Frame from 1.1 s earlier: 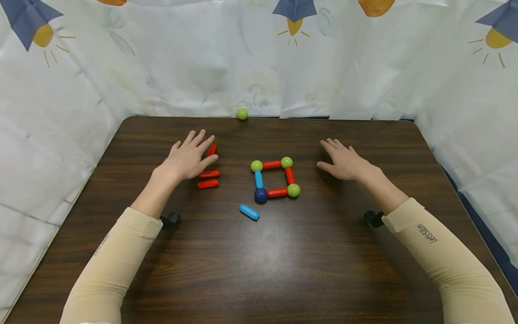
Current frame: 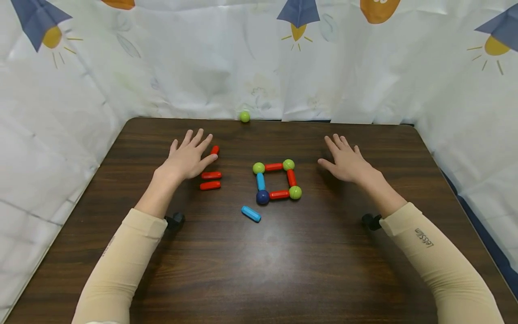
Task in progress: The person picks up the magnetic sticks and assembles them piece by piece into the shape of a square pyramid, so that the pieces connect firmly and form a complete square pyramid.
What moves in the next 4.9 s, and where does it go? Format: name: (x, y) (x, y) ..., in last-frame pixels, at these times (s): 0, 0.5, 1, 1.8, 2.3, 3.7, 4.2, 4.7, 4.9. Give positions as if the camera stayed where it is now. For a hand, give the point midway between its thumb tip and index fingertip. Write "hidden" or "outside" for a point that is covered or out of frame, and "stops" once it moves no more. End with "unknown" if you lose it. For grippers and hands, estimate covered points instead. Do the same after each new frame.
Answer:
red magnetic stick: (215, 152) (215, 152) (215, 152) (218, 159) (226, 157) (255, 157) (259, 158) stops

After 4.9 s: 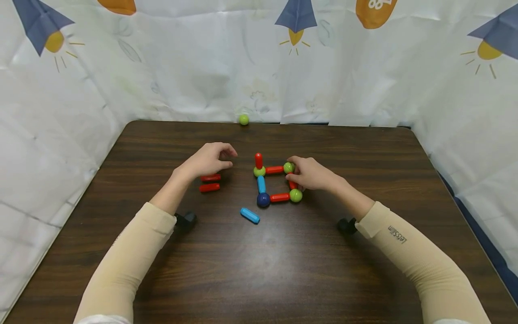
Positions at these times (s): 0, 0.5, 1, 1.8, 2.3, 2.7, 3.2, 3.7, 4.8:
red magnetic stick: (210, 178) (209, 178) (209, 174) (220, 165) (234, 166) (243, 167) (248, 171) (250, 176) (260, 182)
left hand: (225, 161) (210, 174) (202, 174) (213, 167) (227, 169) (237, 170) (241, 174) (242, 178) (252, 184)

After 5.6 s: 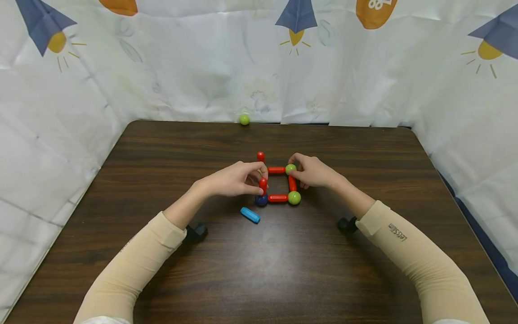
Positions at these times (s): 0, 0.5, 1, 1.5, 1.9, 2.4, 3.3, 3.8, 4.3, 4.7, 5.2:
red magnetic stick: (261, 157) (261, 157) (263, 157) (267, 155) (278, 157) (281, 156) stops
red magnetic stick: (263, 185) (264, 187) (262, 184) (259, 180) (256, 174) (255, 168) stops
left hand: (256, 188) (257, 191) (256, 188) (252, 183) (249, 178) (248, 172) stops
right hand: (280, 170) (281, 170) (283, 170) (285, 173) (286, 181) (278, 175) (279, 172) (279, 170) (279, 173) (279, 177) (273, 180)

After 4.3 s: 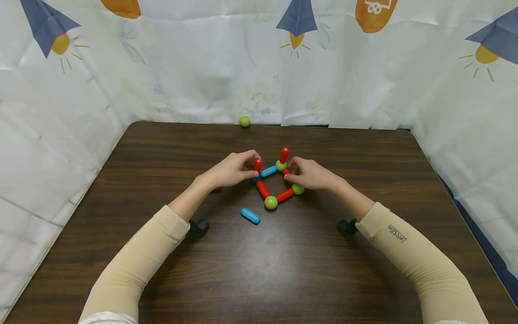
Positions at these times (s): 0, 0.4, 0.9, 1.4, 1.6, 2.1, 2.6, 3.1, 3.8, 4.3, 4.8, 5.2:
right hand: (279, 174) (279, 178) (273, 181) (272, 180) (271, 180) (271, 180) (271, 180) (271, 180) (271, 179) (271, 179) (270, 180) (274, 173)

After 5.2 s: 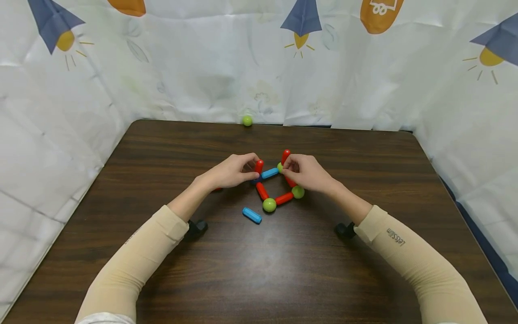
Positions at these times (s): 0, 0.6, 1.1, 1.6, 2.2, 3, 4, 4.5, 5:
red magnetic stick: (286, 157) (287, 159) (289, 161) (291, 164) stops
red magnetic stick: (217, 189) (217, 189) (217, 189) (217, 189) (212, 187) (212, 170) (233, 174) (246, 182) (259, 190)
left hand: (252, 172) (254, 170) (253, 169) (238, 168) (209, 182) (206, 170) (226, 173) (240, 182) (250, 190)
right hand: (276, 173) (279, 165) (279, 169) (281, 172) (285, 173) (292, 170) (288, 170) stops

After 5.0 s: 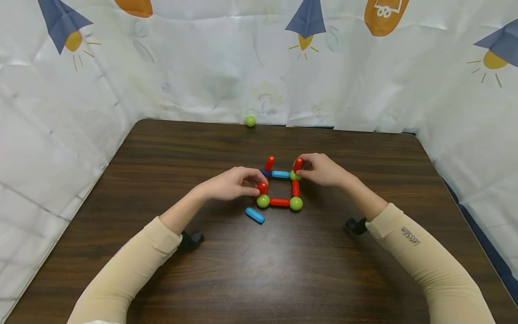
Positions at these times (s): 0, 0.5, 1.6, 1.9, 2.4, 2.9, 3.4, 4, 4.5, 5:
light blue magnetic stick: (255, 215) (255, 215) (255, 215) (255, 215) (256, 215) (261, 222) (269, 229) (280, 229) (290, 213) (296, 202)
left hand: (254, 190) (260, 191) (262, 189) (251, 196) (247, 216) (252, 227) (263, 237) (276, 234) (287, 218) (291, 207)

